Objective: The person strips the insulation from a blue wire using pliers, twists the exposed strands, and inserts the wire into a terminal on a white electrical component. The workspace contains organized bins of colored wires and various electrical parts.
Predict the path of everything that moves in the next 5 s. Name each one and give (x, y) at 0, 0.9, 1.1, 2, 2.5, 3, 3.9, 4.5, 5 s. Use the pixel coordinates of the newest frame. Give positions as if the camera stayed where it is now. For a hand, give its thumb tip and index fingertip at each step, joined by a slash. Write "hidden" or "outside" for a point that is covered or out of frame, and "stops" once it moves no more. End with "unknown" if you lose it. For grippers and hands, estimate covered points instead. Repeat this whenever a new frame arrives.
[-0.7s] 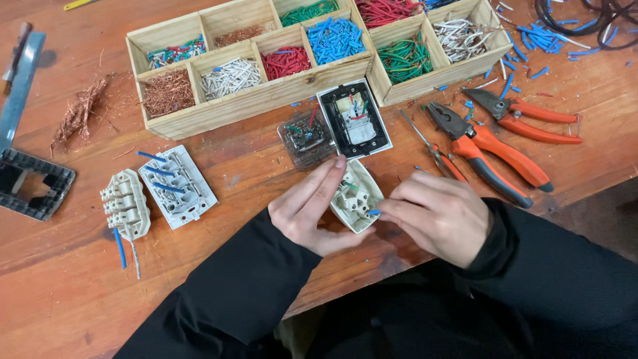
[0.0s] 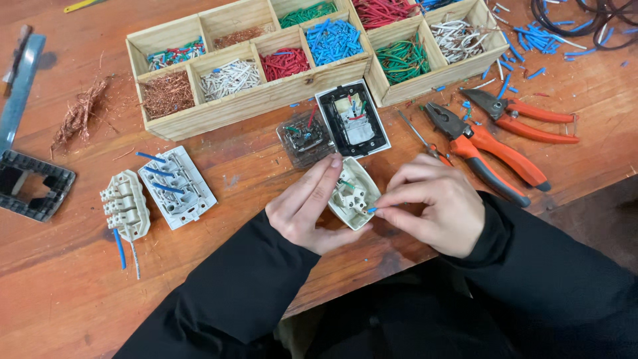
short blue wire: (373, 210) (388, 209) (385, 209) (383, 206) (383, 205) (382, 206) (381, 206) (398, 201) (386, 206)
left hand: (373, 214)/(344, 164) (370, 227)/(338, 156) (368, 228)/(338, 156) (368, 232)/(340, 167) (369, 232)/(338, 169) (368, 231)/(339, 165) (369, 229)/(340, 162) (370, 231)/(339, 159) (363, 230)/(333, 160)
right hand: (380, 205)/(378, 207) (380, 209)/(383, 210) (381, 207)/(381, 209) (378, 213)/(378, 212) (377, 210)/(378, 208) (376, 212)/(376, 209) (378, 211)/(380, 208) (391, 210)/(392, 209) (379, 207)/(386, 200)

